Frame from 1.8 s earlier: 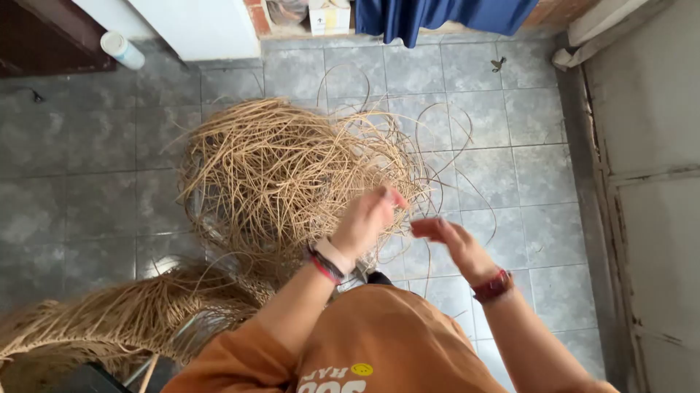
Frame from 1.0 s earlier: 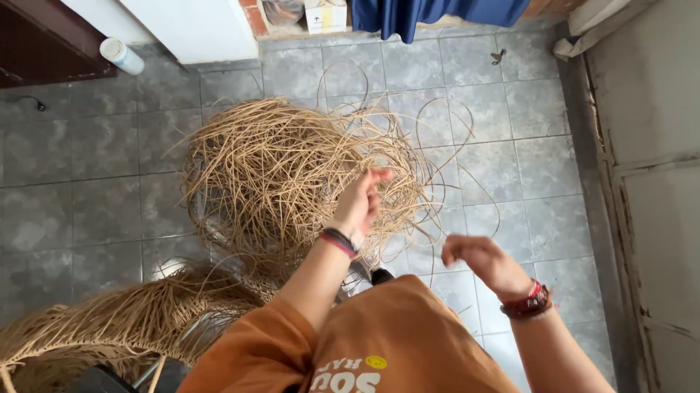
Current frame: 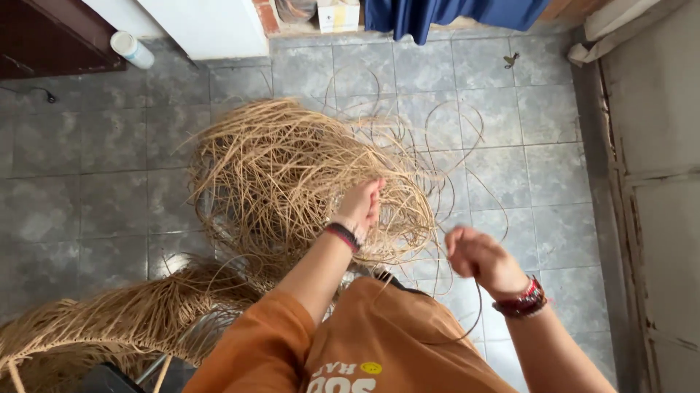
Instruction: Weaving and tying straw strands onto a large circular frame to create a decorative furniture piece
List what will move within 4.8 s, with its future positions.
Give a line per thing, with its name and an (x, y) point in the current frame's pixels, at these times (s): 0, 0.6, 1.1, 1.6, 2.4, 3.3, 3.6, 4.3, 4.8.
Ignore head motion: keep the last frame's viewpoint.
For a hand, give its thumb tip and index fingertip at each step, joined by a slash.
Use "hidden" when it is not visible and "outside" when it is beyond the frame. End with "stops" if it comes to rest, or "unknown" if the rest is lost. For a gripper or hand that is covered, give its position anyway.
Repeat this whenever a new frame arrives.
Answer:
long tan straw strand: (427, 216) (409, 206) (423, 175) (409, 192) (400, 194) (424, 165) (424, 179) (404, 179) (390, 182)
left hand: (378, 178)/(383, 184) (432, 255)/(449, 250) (355, 196)/(371, 195) (381, 169)/(393, 182) (395, 196)/(384, 168) (360, 159)/(358, 155) (358, 186)/(356, 181) (370, 189)/(378, 171) (377, 191)/(390, 171)
right hand: (460, 249)/(446, 251) (402, 184)/(392, 199) (442, 161)/(433, 162) (428, 207)/(416, 210) (421, 188)/(416, 203) (505, 182)/(503, 193) (514, 178)/(512, 188) (438, 178)/(424, 185) (394, 186)/(399, 187)

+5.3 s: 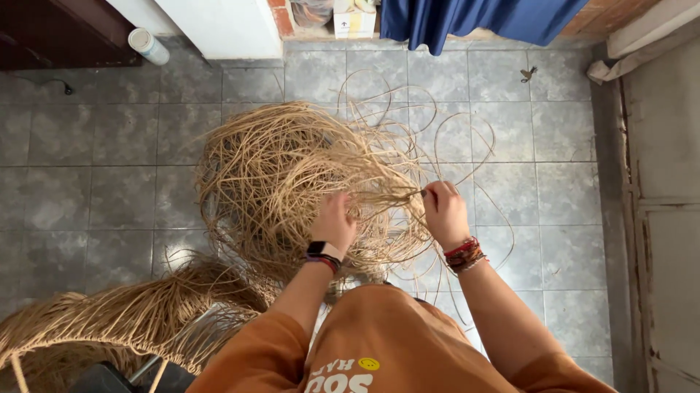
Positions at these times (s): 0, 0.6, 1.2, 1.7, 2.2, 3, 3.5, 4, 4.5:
long tan straw strand: (399, 196) (422, 207) (422, 231) (431, 229) (398, 253) (400, 261) (428, 220) (443, 224) (427, 224)
left hand: (349, 219)/(348, 200) (410, 202)/(418, 212) (423, 197)/(443, 205) (421, 261)/(423, 266) (399, 199)/(421, 212) (405, 209)/(420, 219) (396, 256)/(405, 280) (428, 210)/(440, 216) (355, 163)/(366, 158)
right hand: (427, 193)/(426, 192) (448, 210)/(427, 196) (446, 249)/(417, 255) (439, 185)/(425, 185) (409, 268)/(397, 278) (407, 247)/(400, 263) (437, 185)/(430, 186) (442, 235)/(455, 258) (479, 269)/(497, 290)

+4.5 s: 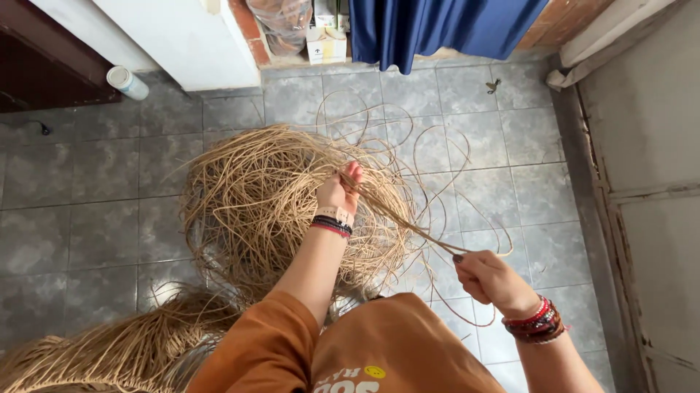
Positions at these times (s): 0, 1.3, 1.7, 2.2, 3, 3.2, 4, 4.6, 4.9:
long tan straw strand: (407, 225) (426, 229) (426, 224) (420, 225) (416, 219) (413, 225) (407, 224) (406, 230) (404, 230)
left hand: (335, 175)/(345, 169) (403, 228)/(396, 232) (407, 228)/(399, 221) (397, 218)/(391, 220) (395, 219)/(406, 213) (397, 225)/(403, 216) (381, 220)/(394, 211) (392, 224)/(387, 217) (393, 228)/(385, 224)
right hand: (459, 261)/(477, 279) (442, 233)/(438, 225) (418, 240)/(418, 218) (428, 239)/(430, 239) (408, 237)/(406, 219) (398, 233)/(400, 222) (418, 233)/(420, 226) (411, 231)/(407, 239) (410, 236)/(410, 232)

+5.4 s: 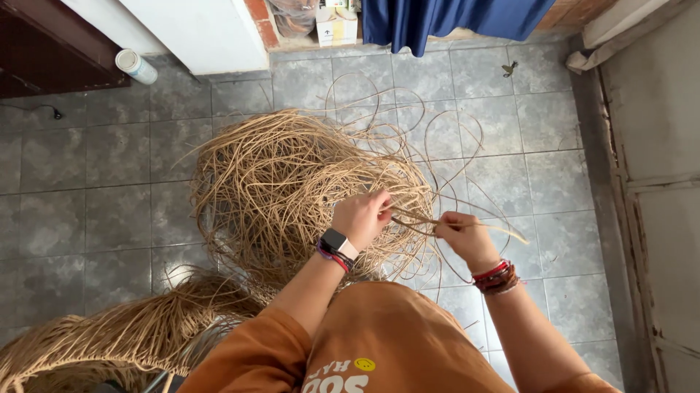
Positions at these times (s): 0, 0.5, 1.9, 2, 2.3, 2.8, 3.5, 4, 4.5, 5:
long tan straw strand: (416, 218) (417, 214) (389, 224) (384, 222) (416, 216) (427, 205) (439, 196) (404, 198) (445, 185) (430, 198)
left hand: (386, 212)/(385, 206) (348, 185)/(342, 180) (345, 168)/(363, 173) (343, 167)/(359, 174) (413, 233)/(407, 247) (382, 256)/(377, 268) (269, 207)/(277, 212) (382, 219)/(393, 203) (324, 208)/(333, 224) (327, 226)/(336, 227)
right hand: (436, 230)/(436, 234) (469, 245)/(473, 243) (451, 275)/(452, 284) (456, 282)/(455, 290) (416, 245)/(420, 198) (433, 201)/(423, 170) (454, 188)/(447, 188) (413, 214)/(408, 204) (511, 187)/(512, 189) (467, 258)/(459, 229)

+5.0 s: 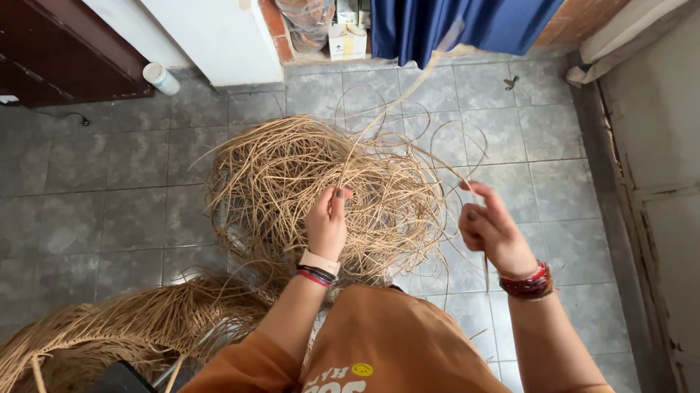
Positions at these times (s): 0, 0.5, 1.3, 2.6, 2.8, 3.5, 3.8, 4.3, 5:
long tan straw strand: (437, 162) (477, 219) (486, 208) (604, 272) (591, 248) (603, 242) (577, 267) (571, 223) (465, 322)
left hand: (341, 192)/(350, 195) (318, 234)/(325, 239) (418, 284)/(424, 265) (621, 235)/(641, 251) (505, 178)/(512, 174) (471, 220)/(465, 222) (607, 291)/(592, 231) (471, 286)/(442, 245) (494, 348)/(446, 309)
right hand: (472, 216)/(464, 187) (516, 244)/(513, 227) (483, 206)/(468, 215) (591, 288)/(579, 306) (645, 293)/(635, 302) outside (609, 274)/(590, 261) (598, 227)/(603, 231) (483, 316)/(477, 308)

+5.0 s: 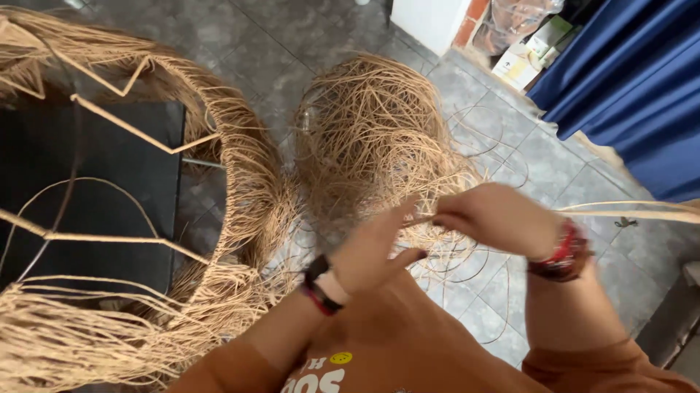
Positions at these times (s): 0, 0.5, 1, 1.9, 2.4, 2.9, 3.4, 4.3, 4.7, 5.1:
long tan straw strand: (421, 221) (287, 300) (142, 377) (82, 282) (7, 264) (85, 247) (84, 238) (86, 262) stops
left hand: (424, 250)/(418, 194) (279, 327)/(267, 271) outside/(103, 368) outside (95, 267)/(36, 265) (131, 252)/(127, 250) (70, 246)/(68, 249) (136, 266)/(131, 252) (132, 260)/(139, 252) (150, 259)/(160, 258)
right hand: (438, 222)/(438, 223) (302, 296)/(306, 290) (152, 370)/(158, 360) (62, 248)/(67, 260) (20, 238)/(13, 242) (86, 254)/(66, 265) (102, 236)/(100, 238) (89, 259)/(86, 262) (98, 263)/(78, 267) (89, 263)/(72, 274)

